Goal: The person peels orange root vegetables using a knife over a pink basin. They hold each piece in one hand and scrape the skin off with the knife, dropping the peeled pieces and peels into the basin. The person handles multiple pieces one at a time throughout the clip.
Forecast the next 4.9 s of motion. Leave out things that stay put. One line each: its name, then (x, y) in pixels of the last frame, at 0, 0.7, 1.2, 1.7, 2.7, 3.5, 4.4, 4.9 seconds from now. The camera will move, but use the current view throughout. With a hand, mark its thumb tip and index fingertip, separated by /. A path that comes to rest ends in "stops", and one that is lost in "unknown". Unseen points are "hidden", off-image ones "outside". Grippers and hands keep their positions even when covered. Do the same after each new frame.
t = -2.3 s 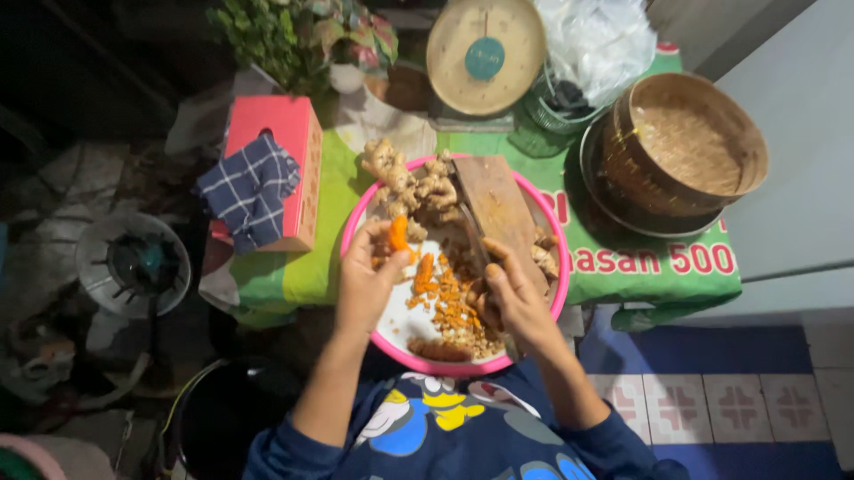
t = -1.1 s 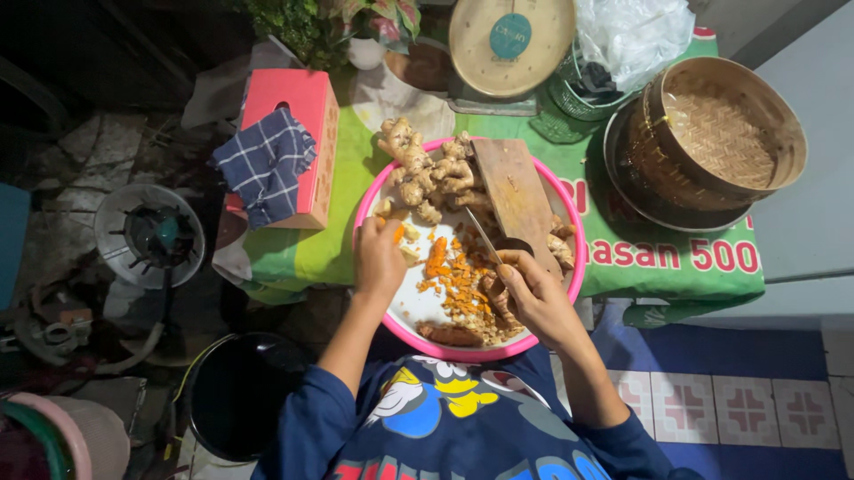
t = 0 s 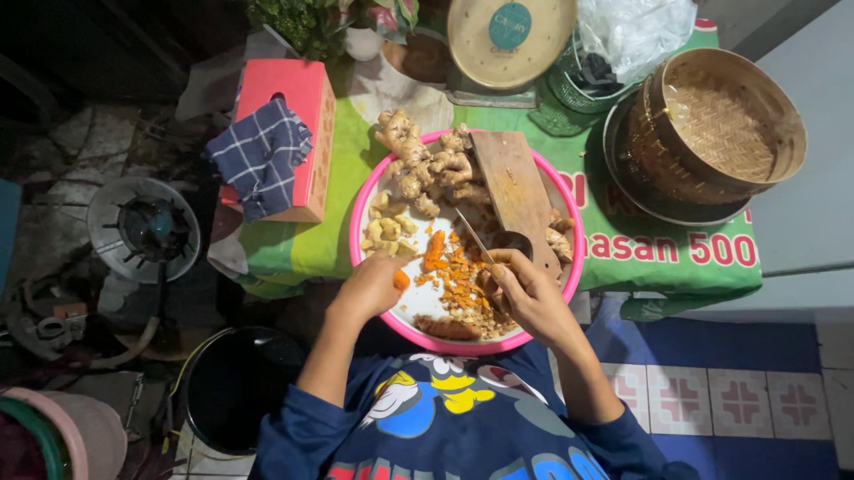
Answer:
kitchen knife: (476, 239) (482, 236) (493, 232) (507, 227) (494, 245) (497, 244) (507, 221) (492, 239)
short orange turmeric root: (400, 280) (375, 252) (375, 252) (375, 252) (375, 252) (375, 252) (375, 252) hidden
long orange turmeric root: (434, 249) (442, 238) (448, 229) (457, 213) (491, 223) (488, 221) (491, 239) (484, 232)
left hand: (393, 286)/(410, 261) (438, 248)/(437, 234) (440, 226)/(439, 203) (451, 216)/(452, 176) (483, 250)/(485, 195) (482, 252)/(482, 199) (481, 258)/(485, 204) (476, 251)/(479, 208)
right hand: (497, 268)/(486, 263) (496, 270)/(489, 257) (506, 263)/(495, 243) (519, 257)/(510, 220) (503, 273)/(503, 234) (508, 271)/(510, 227) (516, 245)/(500, 234) (503, 266)/(501, 220)

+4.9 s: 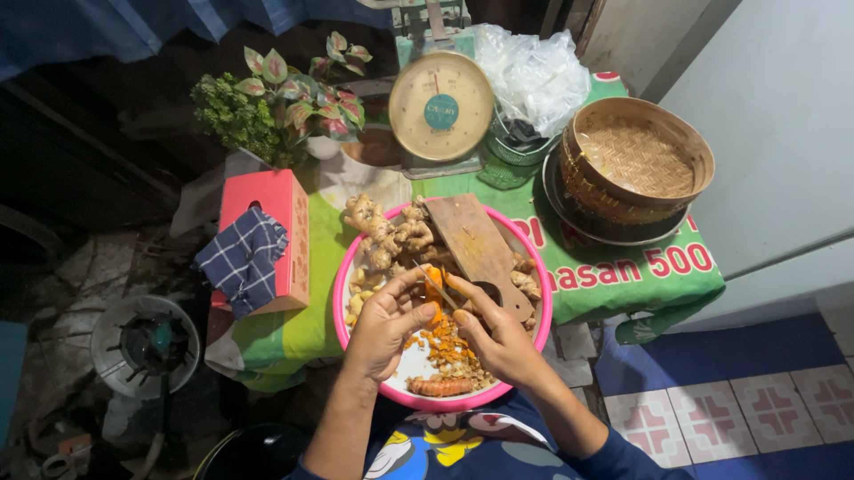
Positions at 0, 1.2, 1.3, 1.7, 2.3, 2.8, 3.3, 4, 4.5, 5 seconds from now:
kitchen knife: (444, 295) (448, 302) (444, 309) (429, 306) (463, 288) (440, 302) (436, 293) (457, 282) (441, 283) (435, 300)
long orange turmeric root: (434, 289) (426, 290) (426, 289) (425, 287) (427, 293) (430, 298) (432, 302) (435, 306) (440, 317) (436, 308)
left hand: (431, 308)/(430, 270) (419, 307)/(421, 265) (417, 311)/(419, 264) (419, 311)/(421, 266) (425, 309)/(422, 267) (423, 310)/(428, 276) (424, 314)/(433, 282) (428, 321)/(435, 282) (436, 329)/(443, 293) (438, 328)/(441, 291)
right hand: (458, 317)/(450, 277) (462, 320)/(453, 295) (456, 330)/(445, 297) (451, 332)/(442, 297) (473, 304)/(455, 292) (452, 324)/(443, 287) (455, 320)/(446, 283) (469, 302)/(455, 298) (458, 313)/(450, 286) (454, 322)/(450, 287)

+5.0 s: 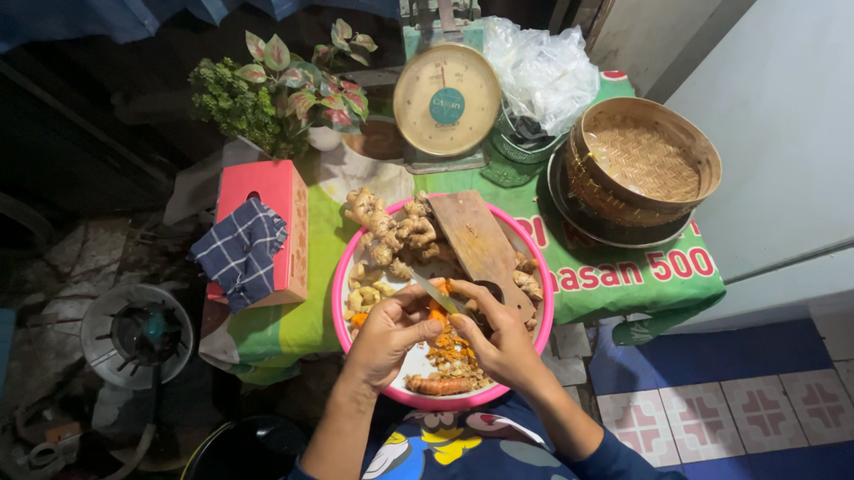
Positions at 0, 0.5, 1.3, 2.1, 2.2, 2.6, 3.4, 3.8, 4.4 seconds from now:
kitchen knife: (438, 296) (449, 304) (458, 288) (432, 299) (433, 294) (470, 297) (433, 279) (438, 300) (442, 285)
long orange turmeric root: (439, 304) (435, 303) (432, 306) (423, 315) (421, 319) (421, 307) (432, 305) stops
left hand: (440, 325)/(444, 288) (435, 329)/(436, 292) (438, 326)/(435, 293) (421, 324)/(427, 304) (428, 328)/(429, 307) (428, 323)/(424, 294) (428, 316)/(427, 293) stops
right hand: (457, 319)/(453, 284) (464, 321)/(455, 286) (469, 301)/(454, 293) (448, 322)/(446, 298) (448, 318)/(448, 302) (481, 287)/(454, 289) (458, 315)/(446, 290) (455, 321)/(445, 292) (462, 315)/(449, 307)

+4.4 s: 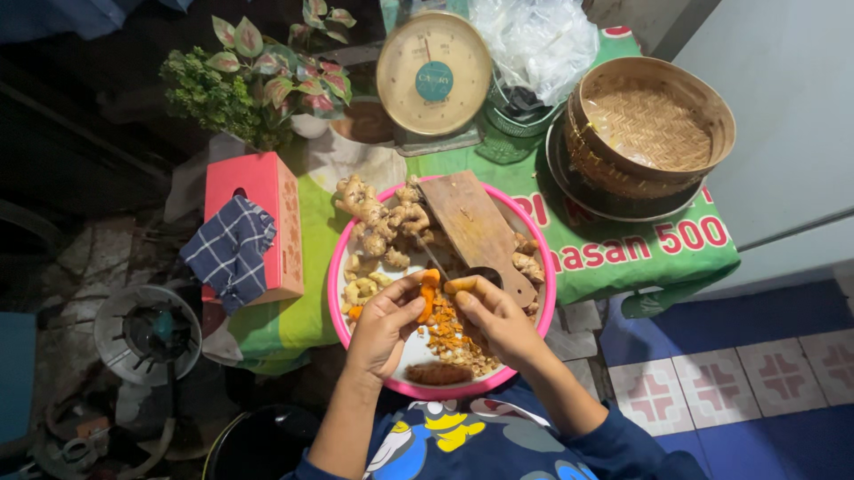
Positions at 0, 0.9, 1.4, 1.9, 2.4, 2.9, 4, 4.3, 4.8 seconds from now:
kitchen knife: (438, 267) (415, 284) (459, 268) (431, 298) (414, 292) (409, 288) (416, 296) (414, 295) (450, 266)
long orange turmeric root: (427, 293) (423, 281) (417, 286) (406, 283) (413, 284) (414, 282) (408, 278) stops
left hand: (419, 302)/(424, 277) (421, 297)/(423, 283) (406, 288)/(411, 265) (396, 292)/(397, 260) (407, 298)/(411, 265) (409, 295)/(413, 272) (404, 296)/(395, 257) (405, 301)/(394, 260) (401, 290)/(399, 258)
right hand: (460, 296)/(447, 288) (443, 316)/(436, 276) (470, 288)/(465, 276) (448, 320)/(435, 301) (444, 318)/(429, 279) (434, 315)/(426, 282) (437, 322)/(427, 290) (436, 318)/(428, 290) (464, 288)/(448, 284)

